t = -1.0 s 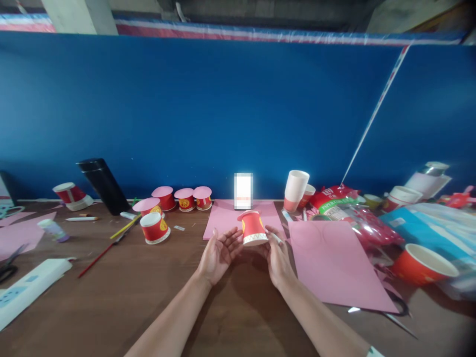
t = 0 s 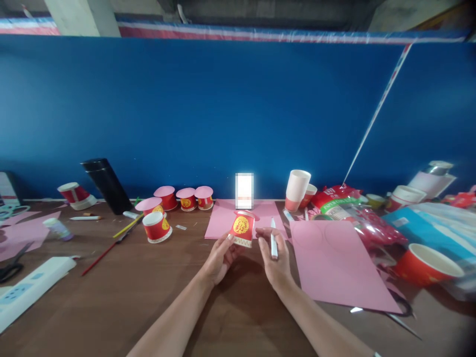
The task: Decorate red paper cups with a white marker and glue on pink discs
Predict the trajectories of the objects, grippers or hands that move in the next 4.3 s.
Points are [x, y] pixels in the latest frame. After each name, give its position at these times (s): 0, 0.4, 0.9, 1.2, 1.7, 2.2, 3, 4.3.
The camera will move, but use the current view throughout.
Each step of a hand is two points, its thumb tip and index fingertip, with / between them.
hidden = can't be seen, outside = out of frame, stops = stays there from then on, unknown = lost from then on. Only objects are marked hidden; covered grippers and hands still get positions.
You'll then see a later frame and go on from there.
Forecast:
red paper cup with white stripe: [242, 230] [241, 228] [240, 228] [241, 228] [242, 243] [242, 243] [231, 237] [232, 236]
white marker: [274, 241] [270, 240] [267, 242] [267, 241] [272, 240] [274, 239] [267, 238] [261, 246]
pink paper disc: [244, 213] [243, 212] [243, 212] [242, 212] [243, 225] [244, 224] [232, 220] [232, 220]
left hand: [234, 236]/[238, 233] [230, 233]/[240, 227] [230, 234]/[239, 227] [231, 236]/[233, 224] [239, 239]/[243, 230] [239, 239]/[244, 233] [223, 231]/[235, 232] [222, 230]/[235, 232]
right hand: [262, 237]/[261, 232] [260, 239]/[262, 231] [256, 244]/[256, 234] [257, 245]/[256, 235] [260, 243]/[260, 234] [263, 242]/[263, 231] [260, 248]/[261, 230] [257, 248]/[252, 239]

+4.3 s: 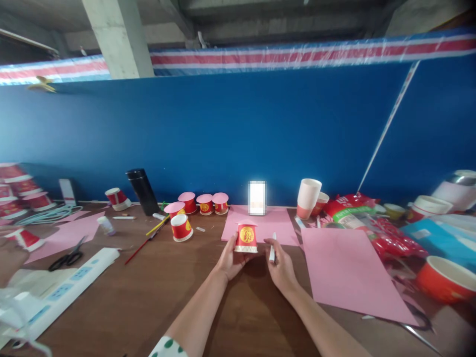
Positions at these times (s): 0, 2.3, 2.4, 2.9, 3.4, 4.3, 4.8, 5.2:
red paper cup with white stripe: [246, 238] [242, 234] [238, 230] [216, 215] stops
white marker: [273, 248] hidden [292, 239] [287, 238] [284, 238] stops
pink paper disc: [247, 223] hidden [274, 235] [268, 238] [265, 238] stops
left hand: [238, 232]/[250, 235] [246, 240]/[237, 226] [243, 236]/[233, 224] [221, 219]/[210, 212] [218, 219]/[207, 212] [187, 225]/[170, 222] [176, 225]/[185, 222] [180, 225]/[191, 222]

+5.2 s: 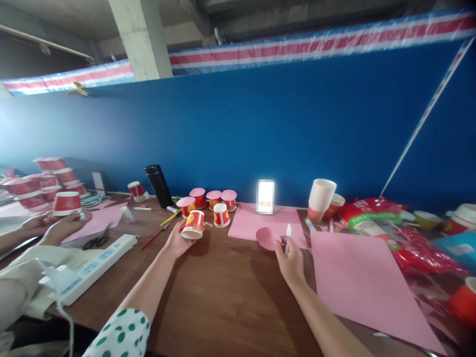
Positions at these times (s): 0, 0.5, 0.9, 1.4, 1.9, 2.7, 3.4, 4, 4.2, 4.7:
red paper cup with white stripe: [221, 215] [221, 215] [221, 215] [221, 215] [221, 215] [221, 215] [221, 215] [221, 215] [221, 213] [255, 237]
pink paper disc: [269, 238] [268, 238] [267, 238] [267, 239] [263, 240] [251, 219] [246, 219] stops
left hand: [189, 219]/[199, 217] [192, 220]/[196, 218] [199, 223]/[186, 211] [204, 224]/[185, 210] [250, 233]/[252, 242] [246, 222]/[244, 225] [242, 220]/[241, 224] [226, 218]/[214, 214] [229, 216]/[215, 211] [261, 245]/[251, 228]
right hand: [277, 240]/[278, 243] [277, 240]/[278, 242] [278, 241]/[278, 241] [278, 241]/[278, 242] [277, 242]/[276, 242] [277, 242]/[277, 238] [277, 242]/[276, 239] [276, 243]/[275, 239] [276, 243]/[275, 239] [278, 240]/[279, 232]

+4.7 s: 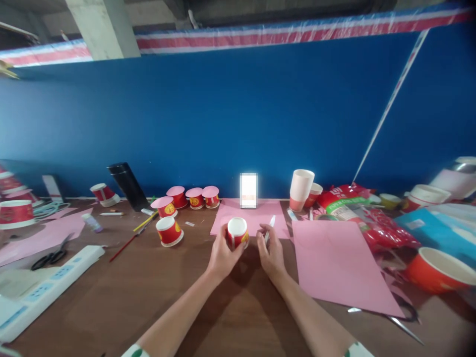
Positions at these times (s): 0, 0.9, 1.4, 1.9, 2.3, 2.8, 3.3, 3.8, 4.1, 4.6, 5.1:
white marker: [269, 229] [263, 248] [265, 248] [268, 248] [265, 248] [248, 257] [259, 246] [252, 250] [254, 248] [256, 258] [255, 254]
left hand: [244, 241]/[233, 225] [226, 232]/[237, 234] [229, 234]/[236, 233] [222, 229]/[240, 234] [224, 229]/[241, 234] [227, 231]/[240, 234] [227, 232]/[237, 231] [226, 233]/[236, 233] [223, 231]/[237, 231] [227, 231]/[238, 231] [231, 234]/[238, 233]
right hand: [260, 234]/[261, 226] [261, 245]/[254, 241] [256, 245]/[257, 241] [259, 245]/[259, 242] [259, 245]/[255, 239] [245, 259]/[235, 250] [256, 247]/[248, 238] [247, 251]/[241, 242] [250, 249]/[244, 240] [249, 256]/[243, 244] [248, 253]/[241, 246]

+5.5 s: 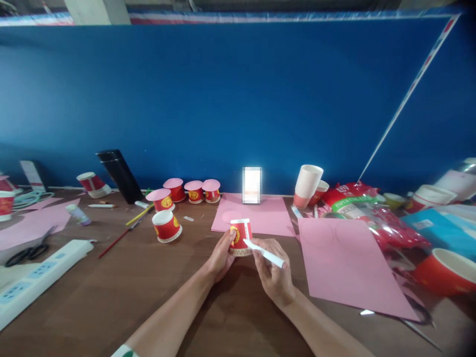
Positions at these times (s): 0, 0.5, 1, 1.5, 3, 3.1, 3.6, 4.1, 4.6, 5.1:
white marker: [265, 253] [265, 253] [265, 253] [265, 253] [273, 245] [273, 245] [271, 249] [269, 252] [264, 256] [267, 253]
right hand: [257, 251]/[250, 243] [258, 252]/[250, 244] [257, 252]/[250, 243] [257, 251]/[251, 247] [266, 243]/[260, 242] [266, 243]/[259, 242] [263, 247]/[256, 251] [262, 251]/[254, 248] [257, 253]/[250, 250] [261, 250]/[254, 246]

